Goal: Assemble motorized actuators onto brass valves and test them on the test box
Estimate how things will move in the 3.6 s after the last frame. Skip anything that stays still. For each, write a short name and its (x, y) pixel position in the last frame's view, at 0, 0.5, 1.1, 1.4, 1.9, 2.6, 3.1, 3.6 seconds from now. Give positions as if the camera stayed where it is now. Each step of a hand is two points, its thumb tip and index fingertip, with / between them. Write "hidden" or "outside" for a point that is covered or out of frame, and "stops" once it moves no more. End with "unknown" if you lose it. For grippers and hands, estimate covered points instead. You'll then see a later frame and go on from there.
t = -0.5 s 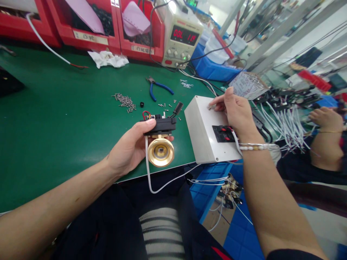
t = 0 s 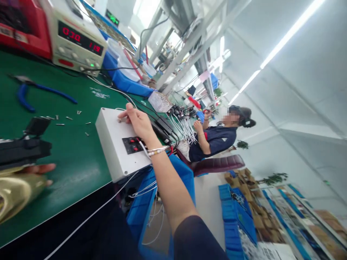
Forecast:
brass valve with black actuator: outside outside outside outside (14, 188) (25, 184) stops
right hand: (128, 98)/(118, 121) (122, 96)/(120, 120) (112, 105)/(116, 114) (111, 110)/(116, 115) (114, 114)/(116, 114) (113, 114)/(115, 113) (111, 98)/(118, 117) (116, 98)/(118, 116)

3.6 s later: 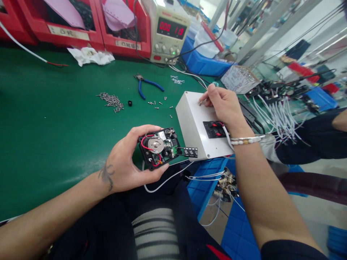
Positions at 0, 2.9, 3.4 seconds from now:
brass valve with black actuator: (159, 148) (132, 137) (132, 137)
white test lead with connector: (229, 140) (305, 151) (285, 152)
right hand: (207, 79)/(199, 101) (249, 192)/(234, 206) (234, 187)/(228, 180)

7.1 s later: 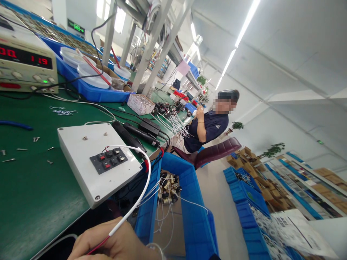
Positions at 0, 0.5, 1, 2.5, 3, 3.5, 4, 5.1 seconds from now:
white test lead with connector: hidden (142, 175) (135, 177) (129, 180) (130, 179) (131, 177) (125, 182) (96, 202)

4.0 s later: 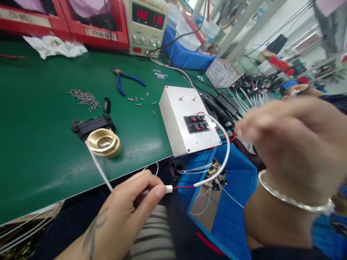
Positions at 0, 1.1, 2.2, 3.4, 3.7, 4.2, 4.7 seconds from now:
brass valve with black actuator: (100, 136) (100, 136) (120, 161) (123, 165) stops
white test lead with connector: (228, 150) (196, 157) stops
left hand: (164, 182)/(162, 200) (73, 139)/(79, 131) (134, 172)/(120, 140) (135, 187)/(123, 144) stops
right hand: (242, 97)/(240, 100) (175, 96)/(176, 93) (176, 95)/(176, 91) (176, 95)/(175, 92) (179, 86)/(177, 93) (182, 79)/(179, 97) (182, 77)/(179, 96)

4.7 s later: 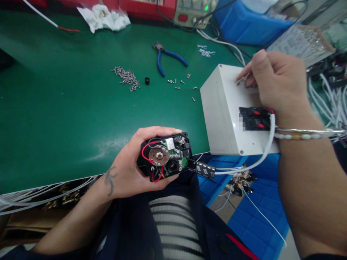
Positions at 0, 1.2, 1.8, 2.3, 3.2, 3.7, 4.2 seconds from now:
brass valve with black actuator: (164, 156) (139, 143) (145, 139) (119, 137) outside (69, 98) (13, 32)
white test lead with connector: (260, 162) (260, 162) (260, 162) (260, 162) hidden outside (320, 190)
black actuator with white cable: (5, 60) (5, 60) (5, 60) (5, 60) (5, 60) (5, 60) outside
left hand: (175, 181)/(175, 133) (134, 114)/(150, 125) (132, 109)/(153, 122) (111, 97)/(125, 118) (207, 210)/(204, 211) (80, 108)/(59, 87) outside
right hand: (254, 49)/(237, 79) (245, 61)/(238, 75) (228, 75)/(234, 75) (214, 174)/(198, 154) (248, 223)/(223, 201) (286, 234)/(246, 199) (245, 212)/(224, 183)

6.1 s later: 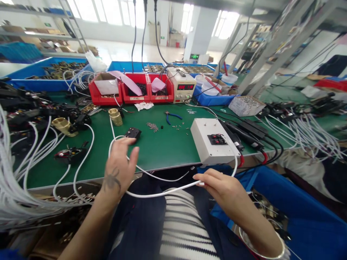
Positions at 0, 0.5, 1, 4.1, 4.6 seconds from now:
white test lead with connector: (235, 168) (221, 163) (224, 151) hidden (181, 113)
left hand: (141, 150)/(139, 145) (186, 148)/(194, 159) (187, 160)/(187, 163) unknown
right hand: (202, 177)/(192, 180) (182, 184)/(173, 186) (182, 169)/(180, 172) (189, 99)/(192, 99) (174, 112)/(164, 117)

